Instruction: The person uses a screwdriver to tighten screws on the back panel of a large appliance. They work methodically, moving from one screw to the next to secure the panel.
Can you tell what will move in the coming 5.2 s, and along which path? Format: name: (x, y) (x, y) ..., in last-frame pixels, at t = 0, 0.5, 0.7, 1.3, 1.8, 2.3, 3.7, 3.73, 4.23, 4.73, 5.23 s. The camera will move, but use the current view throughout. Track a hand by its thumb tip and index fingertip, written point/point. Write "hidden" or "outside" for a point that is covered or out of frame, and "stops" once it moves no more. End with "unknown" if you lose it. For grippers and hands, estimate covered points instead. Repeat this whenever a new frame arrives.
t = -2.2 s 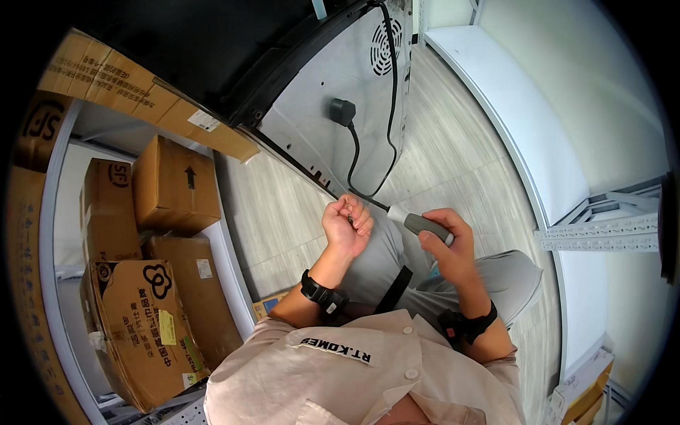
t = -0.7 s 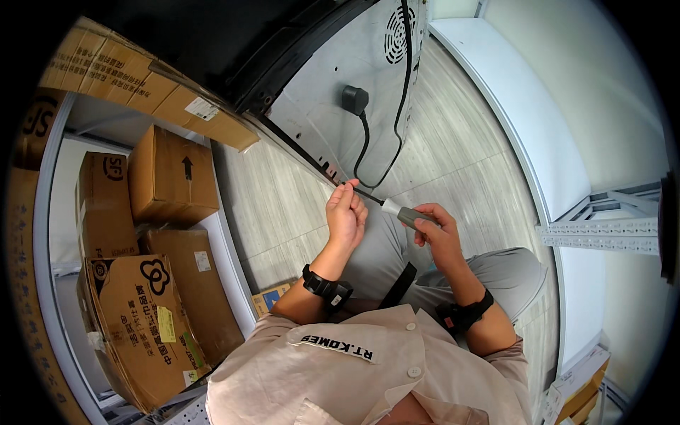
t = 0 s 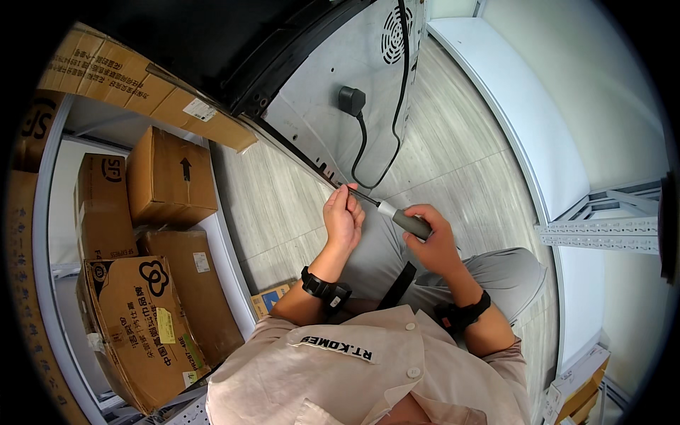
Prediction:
right hand: (408, 233)/(409, 214) (416, 211)/(406, 218) (408, 220)/(399, 230) (407, 228)/(411, 209) (408, 224)/(411, 211) (404, 232)/(404, 216) (408, 224)/(410, 207) (407, 224)/(409, 211) (406, 229)/(410, 206) (408, 230)/(411, 210) (422, 221)/(419, 216)

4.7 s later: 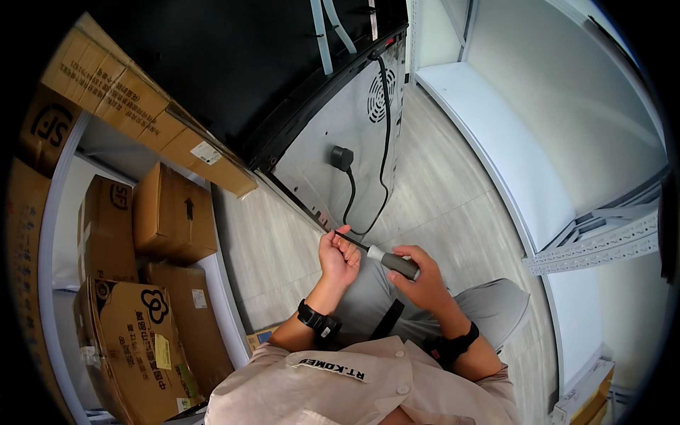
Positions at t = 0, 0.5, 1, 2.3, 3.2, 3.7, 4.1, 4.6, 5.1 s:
gray and white screwdriver: (381, 256) (389, 256) (420, 249) (485, 141) (471, 123) (480, 93) (471, 97) (473, 102) (465, 102)
left hand: (331, 231)/(344, 229) (336, 233)/(344, 230) (326, 233)/(340, 239) (431, 89)/(449, 99) (408, 96)/(425, 98) (406, 79)/(425, 85) (399, 86)/(418, 79) (409, 78)/(422, 71) (405, 76)/(417, 71)
right hand: (393, 270)/(396, 252) (406, 261)/(403, 257) (440, 255)/(437, 247) (507, 172)/(500, 162) (491, 126)/(476, 131) (508, 98)/(493, 86) (493, 112)/(496, 97) (494, 123)/(502, 105) (485, 119)/(494, 105)

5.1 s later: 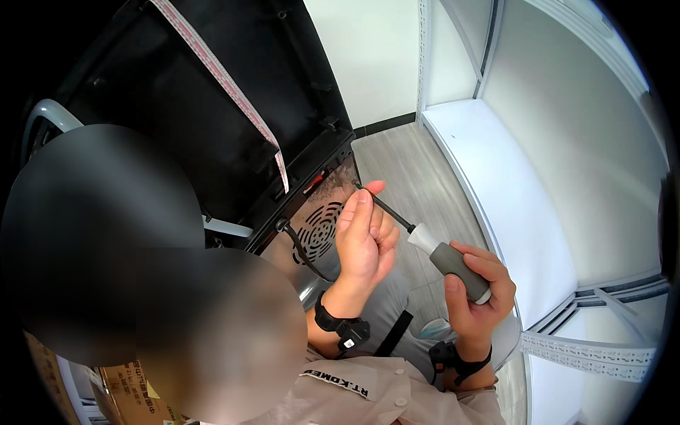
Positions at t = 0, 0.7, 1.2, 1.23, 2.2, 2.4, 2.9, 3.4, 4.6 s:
left hand: (361, 192)/(381, 183) (364, 192)/(383, 186) (360, 194)/(381, 194) (361, 194)/(381, 195) (368, 196)/(388, 202) (369, 197)/(388, 200) (349, 189)/(379, 179) (348, 183)/(371, 175) (348, 187)/(377, 175)
right hand: (450, 276)/(470, 257) (458, 271)/(474, 255) (448, 286)/(469, 262) (449, 284)/(472, 258) (450, 284)/(483, 248) (450, 282)/(484, 245) (455, 271)/(478, 250) (463, 275)/(489, 258) (461, 262)/(474, 245)

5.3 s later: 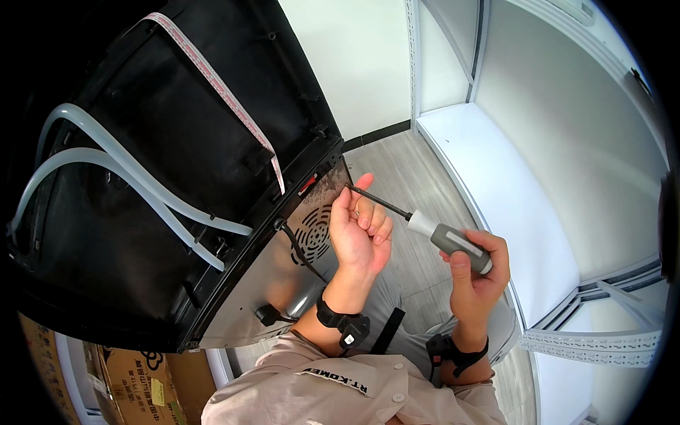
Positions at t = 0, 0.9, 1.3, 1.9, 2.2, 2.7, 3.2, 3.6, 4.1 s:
gray and white screwdriver: (429, 228) (422, 237) (422, 239) (423, 239) (423, 238) (426, 236) (421, 241) stops
right hand: (454, 252)/(468, 236) (444, 268)/(462, 234) (440, 273)/(458, 241) (444, 269)/(457, 245) (444, 270)/(459, 246) (445, 267)/(459, 243) (442, 272)/(456, 252) (442, 270)/(457, 248) (439, 274)/(453, 246)

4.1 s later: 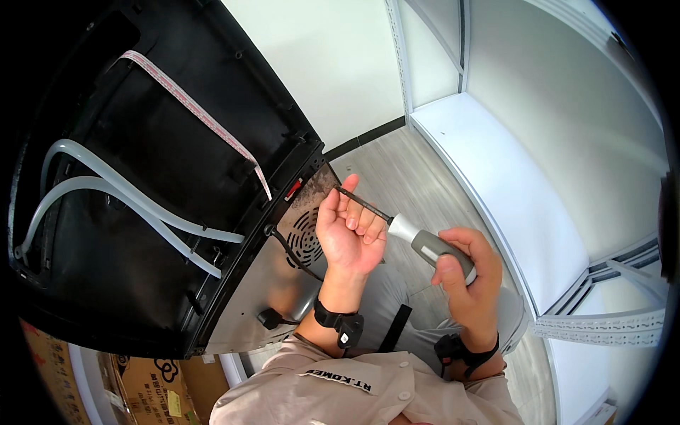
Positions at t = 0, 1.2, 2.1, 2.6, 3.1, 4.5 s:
right hand: (431, 268)/(445, 238) (424, 280)/(426, 241) (432, 272)/(439, 237) (433, 270)/(445, 246) (431, 274)/(442, 248) (438, 280)/(440, 262)

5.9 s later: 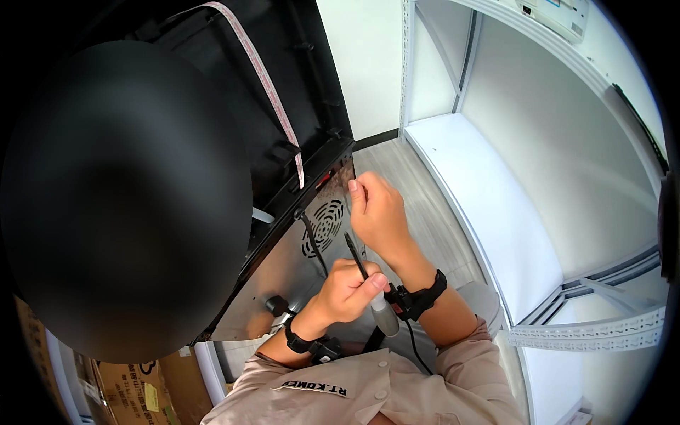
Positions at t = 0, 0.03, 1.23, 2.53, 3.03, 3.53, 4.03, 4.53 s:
gray and white screwdriver: (376, 297) (375, 297) (371, 298) (406, 271) (410, 272) (414, 263) (410, 250) (412, 247)
left hand: (381, 276)/(377, 289) (380, 276)/(376, 289) (373, 273)/(379, 289) (403, 246)/(408, 260) (405, 250)/(409, 262) (394, 230)/(400, 246) (380, 215)/(387, 236) (381, 214)/(381, 239)
right hand: (354, 183)/(361, 191) (354, 183)/(361, 189) (358, 187)/(361, 183) (416, 290)/(417, 274) (412, 297)/(421, 270) (419, 280)/(425, 262) (420, 266)/(427, 252) (424, 260)/(430, 249)

